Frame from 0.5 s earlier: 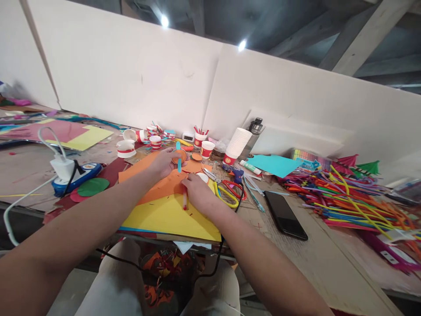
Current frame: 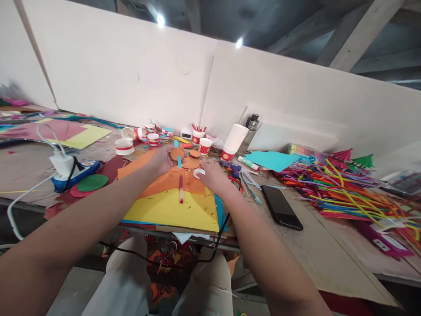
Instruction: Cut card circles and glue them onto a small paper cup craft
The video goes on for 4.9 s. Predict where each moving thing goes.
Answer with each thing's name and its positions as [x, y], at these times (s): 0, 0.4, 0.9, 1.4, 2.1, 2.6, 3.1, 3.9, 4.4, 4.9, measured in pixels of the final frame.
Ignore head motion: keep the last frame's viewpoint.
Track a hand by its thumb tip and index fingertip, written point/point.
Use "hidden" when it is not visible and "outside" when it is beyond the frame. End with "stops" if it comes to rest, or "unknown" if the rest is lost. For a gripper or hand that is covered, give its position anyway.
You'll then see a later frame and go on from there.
paper cup craft with orange circle and teal strips: [177, 154] [180, 154] [181, 154] [184, 155] [184, 152] [184, 153] [185, 154] [191, 153] stops
white paper cup base: [199, 174] [199, 170] [201, 162] [196, 157] [192, 158] [197, 159] [197, 155] [203, 153] [197, 153] [198, 152]
left hand: [177, 148]/[183, 148] [177, 148]/[185, 147] [180, 148]/[186, 146] [181, 148]/[189, 143] [184, 146]/[191, 146] [184, 147]/[191, 147] [185, 147]/[193, 147] [192, 152]/[196, 146] [194, 159]/[198, 145] [195, 160]/[198, 144]
right hand: [199, 172]/[200, 168] [200, 175]/[199, 173] [199, 168]/[202, 157] [194, 163]/[196, 152] [188, 165]/[192, 149] [194, 157]/[196, 156] [196, 155]/[199, 150] [207, 146]/[203, 150] [197, 154]/[197, 151] [195, 156]/[202, 149]

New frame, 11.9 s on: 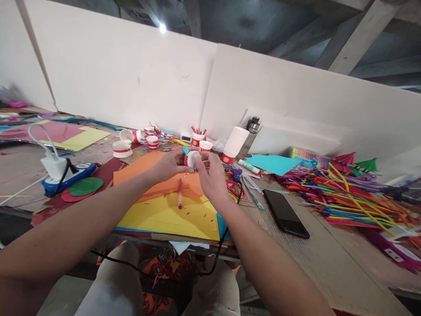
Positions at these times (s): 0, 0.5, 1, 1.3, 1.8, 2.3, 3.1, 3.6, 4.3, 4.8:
paper cup craft with orange circle and teal strips: [187, 159] [188, 158] [189, 159] [187, 156] [190, 158] [195, 162] [188, 158] [175, 144] [169, 145] [171, 148]
white paper cup base: [193, 159] [188, 152] [188, 153] [186, 150] [191, 153] [195, 159] [188, 160] [175, 144] [169, 143] [171, 147]
left hand: [196, 172]/[201, 151] [181, 151]/[193, 152] [180, 152]/[193, 151] [180, 148]/[193, 150] [190, 161]/[196, 143] [193, 162]/[197, 150] [191, 156]/[190, 152] [174, 141]/[173, 139] [171, 140]/[168, 139] [172, 142]/[170, 143]
right hand: [196, 157]/[197, 156] [203, 155]/[200, 148] [197, 158]/[191, 153] [199, 156]/[198, 150] [193, 159]/[196, 156] [200, 163]/[200, 160] [209, 154]/[215, 143] [214, 163]/[212, 165] [194, 176]/[190, 174] [191, 173]/[188, 174]

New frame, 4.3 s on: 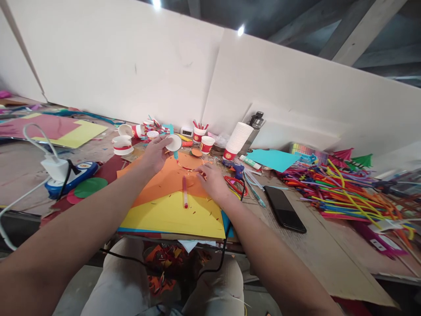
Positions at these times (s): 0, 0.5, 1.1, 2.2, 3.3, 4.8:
paper cup craft with orange circle and teal strips: [172, 144] [175, 146] [171, 144] [174, 146] [181, 144] [188, 153]
white paper cup base: [173, 142] [175, 146] [171, 143] [174, 146] [181, 147] [188, 155]
red pen: [185, 192] [185, 192] [185, 192] [185, 192] [185, 192] [231, 161]
left hand: [175, 139]/[171, 138] [176, 141]/[173, 141] [173, 140]/[169, 139] [176, 143]/[173, 142] [182, 146]/[179, 141] [189, 153]/[188, 149]
right hand: [197, 174]/[194, 172] [195, 171]/[191, 171] [191, 181]/[187, 186] [174, 210]/[166, 207] [227, 183]/[222, 178] [211, 154]/[210, 155]

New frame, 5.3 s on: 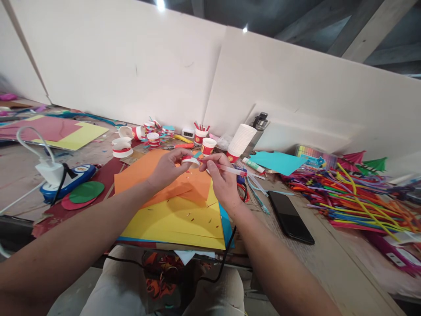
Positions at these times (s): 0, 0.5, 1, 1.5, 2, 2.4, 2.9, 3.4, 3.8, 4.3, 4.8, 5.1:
white paper cup base: [191, 163] [191, 163] [190, 164] [191, 164] [190, 166] [190, 166] [192, 162] [187, 155] [195, 160] [197, 166] stops
red pen: [228, 169] [227, 169] [227, 169] [228, 169] [225, 172] [224, 172] [232, 171] [223, 175] [218, 179] [216, 176] [207, 176] [229, 178]
left hand: [190, 163]/[192, 157] [190, 164]/[193, 159] [190, 164]/[193, 160] [190, 164]/[193, 160] [190, 166]/[195, 162] [190, 167]/[195, 162] [193, 161]/[191, 157] [187, 153]/[187, 150] [195, 158]/[193, 155] [194, 169]/[193, 159] [199, 169]/[197, 168] [198, 165]/[194, 161]
right hand: [209, 160]/[205, 161] [208, 160]/[205, 162] [209, 161]/[204, 163] [209, 161]/[205, 164] [206, 163]/[203, 165] [204, 163]/[202, 166] [213, 159]/[209, 161] [204, 162]/[204, 159] [198, 167]/[202, 159] [203, 171]/[204, 161] [203, 168]/[206, 157] [211, 161]/[213, 158]

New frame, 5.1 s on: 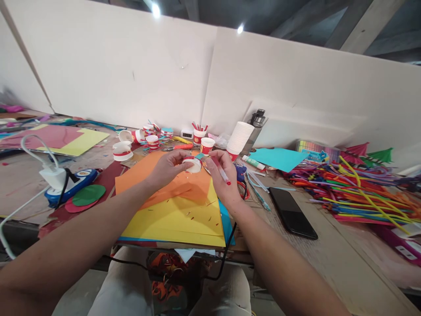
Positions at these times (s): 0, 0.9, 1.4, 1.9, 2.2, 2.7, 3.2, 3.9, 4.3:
red pen: [222, 174] [226, 182] [221, 185] [221, 185] [220, 185] [225, 183] [225, 182] [225, 182] [220, 173]
right hand: [208, 160]/[210, 156] [208, 163]/[208, 163] [201, 166]/[202, 170] [201, 166]/[202, 169] [201, 167]/[201, 170] [204, 164]/[205, 170] [205, 163]/[206, 169] [205, 163]/[206, 171] [208, 164]/[205, 164]

